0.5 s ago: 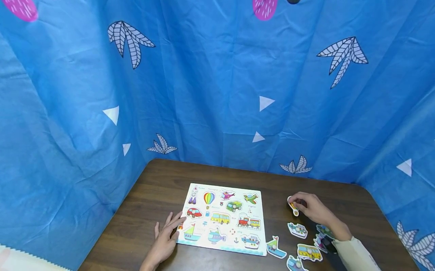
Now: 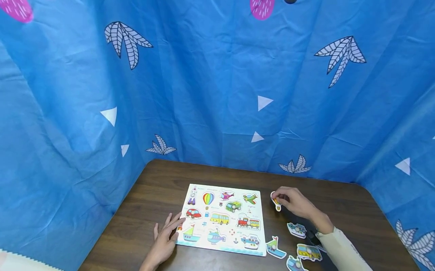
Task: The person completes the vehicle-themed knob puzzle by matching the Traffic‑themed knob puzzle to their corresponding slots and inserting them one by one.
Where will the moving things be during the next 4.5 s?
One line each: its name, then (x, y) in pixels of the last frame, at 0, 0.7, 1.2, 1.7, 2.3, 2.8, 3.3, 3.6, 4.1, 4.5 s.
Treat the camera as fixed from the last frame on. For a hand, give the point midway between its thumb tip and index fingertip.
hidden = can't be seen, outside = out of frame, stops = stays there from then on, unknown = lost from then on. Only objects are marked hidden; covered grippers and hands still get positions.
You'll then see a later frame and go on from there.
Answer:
hot air balloon puzzle piece: (276, 201) (250, 202) (231, 201) (212, 200) (207, 200) stops
right hand: (276, 201) (248, 200) (228, 201) (209, 201) (203, 202) (202, 202) (207, 199) (219, 201) (253, 205) (277, 212)

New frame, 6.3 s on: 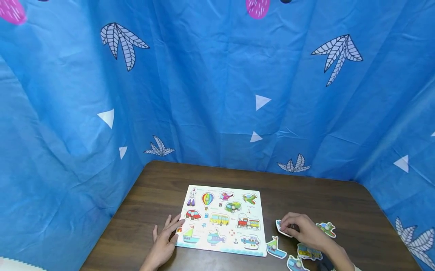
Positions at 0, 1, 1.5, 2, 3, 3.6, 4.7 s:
ship puzzle piece: (285, 228) (258, 240) (252, 243) stops
right hand: (283, 234) (257, 246) (250, 252) (247, 251) (247, 250) (252, 243) (284, 242)

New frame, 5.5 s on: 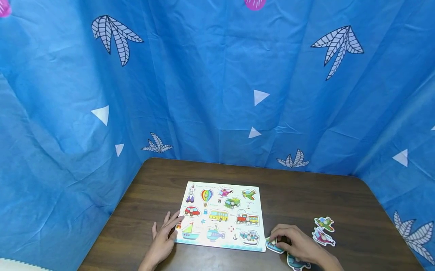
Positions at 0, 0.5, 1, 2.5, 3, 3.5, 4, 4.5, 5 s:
sailboat puzzle piece: (274, 245) (274, 246) (271, 244) (216, 231) (196, 235) (189, 234) stops
right hand: (272, 247) (273, 250) (268, 246) (213, 234) (192, 238) (184, 238) (184, 237) (195, 230) (223, 218)

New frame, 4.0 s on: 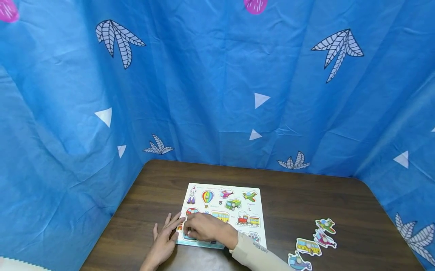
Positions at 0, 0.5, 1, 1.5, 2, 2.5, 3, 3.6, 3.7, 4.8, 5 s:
green airplane puzzle piece: (326, 225) (326, 225) (326, 225) (326, 225) (326, 225) (326, 225) (326, 225) (326, 225) (325, 223) (282, 204) (273, 201)
right hand: (185, 238) (197, 231) (223, 220) (257, 215) (286, 216) (313, 219) (325, 227) (324, 229) (323, 226) (280, 205) (270, 203)

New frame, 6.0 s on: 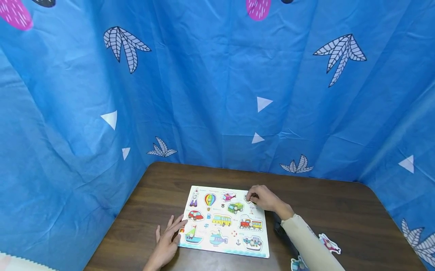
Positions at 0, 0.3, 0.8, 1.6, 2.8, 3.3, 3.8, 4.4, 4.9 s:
pink helicopter puzzle piece: (326, 243) (326, 243) (326, 243) (326, 243) (327, 243) (325, 242) (320, 234) (298, 220) (276, 209)
right hand: (249, 202) (249, 202) (252, 200) (290, 218) (326, 244) (326, 246) (320, 239) (296, 222) (274, 211)

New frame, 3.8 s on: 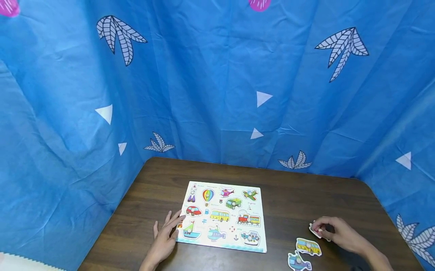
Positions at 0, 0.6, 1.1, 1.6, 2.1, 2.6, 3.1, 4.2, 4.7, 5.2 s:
pink helicopter puzzle piece: (318, 230) (296, 216) (274, 205) (254, 197) (240, 194) (228, 191) stops
right hand: (317, 234) (294, 218) (272, 208) (252, 199) (237, 198) (225, 194) (222, 195) (238, 197) (260, 209) (284, 232)

